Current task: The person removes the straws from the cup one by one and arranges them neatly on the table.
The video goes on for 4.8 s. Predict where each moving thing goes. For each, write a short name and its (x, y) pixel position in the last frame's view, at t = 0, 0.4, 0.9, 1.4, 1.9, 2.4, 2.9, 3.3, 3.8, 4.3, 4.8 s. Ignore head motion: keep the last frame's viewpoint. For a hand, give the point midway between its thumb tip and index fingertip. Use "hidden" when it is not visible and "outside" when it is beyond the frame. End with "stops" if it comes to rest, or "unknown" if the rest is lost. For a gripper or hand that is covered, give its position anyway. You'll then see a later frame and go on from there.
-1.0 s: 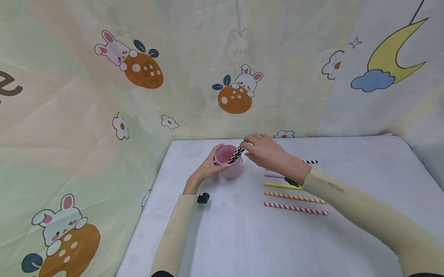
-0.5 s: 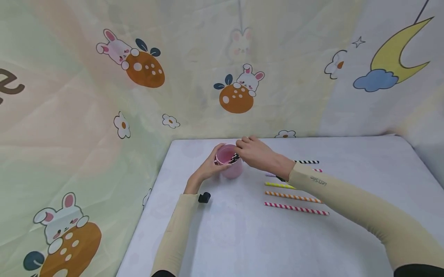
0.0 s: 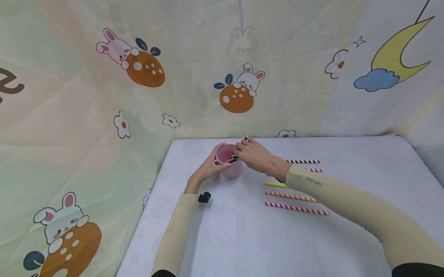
black straw with white marks: hidden hidden hidden (237, 152) (237, 153) (247, 147) (257, 144) (270, 141) (287, 145) (309, 148) (336, 156)
right hand: (240, 155) (239, 156) (241, 155) (245, 152) (249, 150) (257, 147) (272, 145) (288, 143) (306, 147) (327, 152) (351, 157)

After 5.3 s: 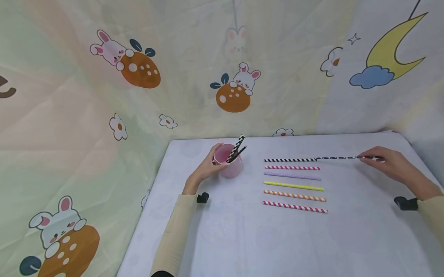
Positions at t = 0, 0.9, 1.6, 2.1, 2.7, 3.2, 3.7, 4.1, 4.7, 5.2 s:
black straw with white marks: (349, 158) (348, 159) (347, 160) (348, 160) (340, 162) stops
right hand: (364, 160) (369, 162) (367, 164) (368, 164) (362, 158) (351, 148) (329, 139) (307, 132) (269, 132) (243, 139)

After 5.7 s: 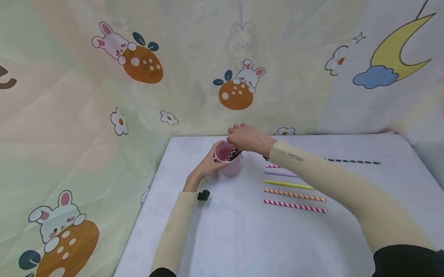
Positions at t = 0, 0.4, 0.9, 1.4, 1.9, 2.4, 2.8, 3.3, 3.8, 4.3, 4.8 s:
thin black-and-white striped straw: hidden hidden hidden hidden hidden (234, 151) (236, 148) (236, 144) (246, 137) (263, 137) (283, 142)
right hand: (234, 146) (235, 147) (234, 148) (233, 147) (233, 145) (237, 144) (241, 140) (244, 140) (258, 136) (275, 137) (296, 144)

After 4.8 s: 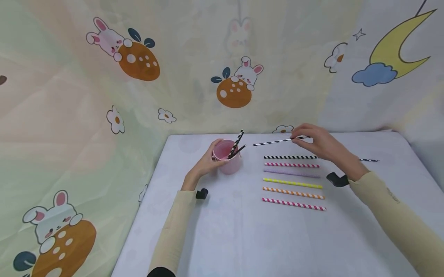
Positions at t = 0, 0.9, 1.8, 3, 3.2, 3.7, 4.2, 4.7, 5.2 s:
thin black-and-white striped straw: (282, 141) (320, 152) (356, 164) (355, 166) (354, 166) (355, 166) (351, 168) stops
right hand: (295, 142) (329, 156) (365, 168) (363, 171) (363, 171) (364, 171) (362, 164) (351, 159) (336, 153)

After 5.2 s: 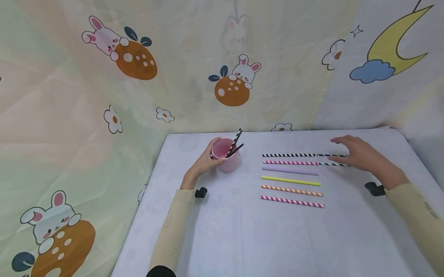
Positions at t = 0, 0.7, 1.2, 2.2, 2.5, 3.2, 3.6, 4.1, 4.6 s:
thin black-and-white striped straw: (235, 142) (235, 142) (235, 142) (235, 142) (230, 149) (229, 150) (228, 150) (228, 149) (230, 145)
right hand: (334, 151) (299, 140) (274, 137) (233, 140) (230, 143) (231, 144) (230, 143) (231, 142) (233, 139)

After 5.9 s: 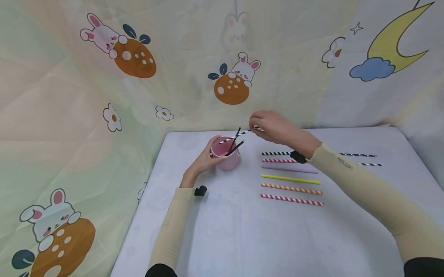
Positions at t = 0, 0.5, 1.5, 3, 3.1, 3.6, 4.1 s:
thin black-and-white striped straw: (242, 134) (261, 132) (309, 151) (353, 173) stops
right hand: (254, 132) (277, 132) (323, 153) (370, 177) (370, 177) (365, 180) (363, 178)

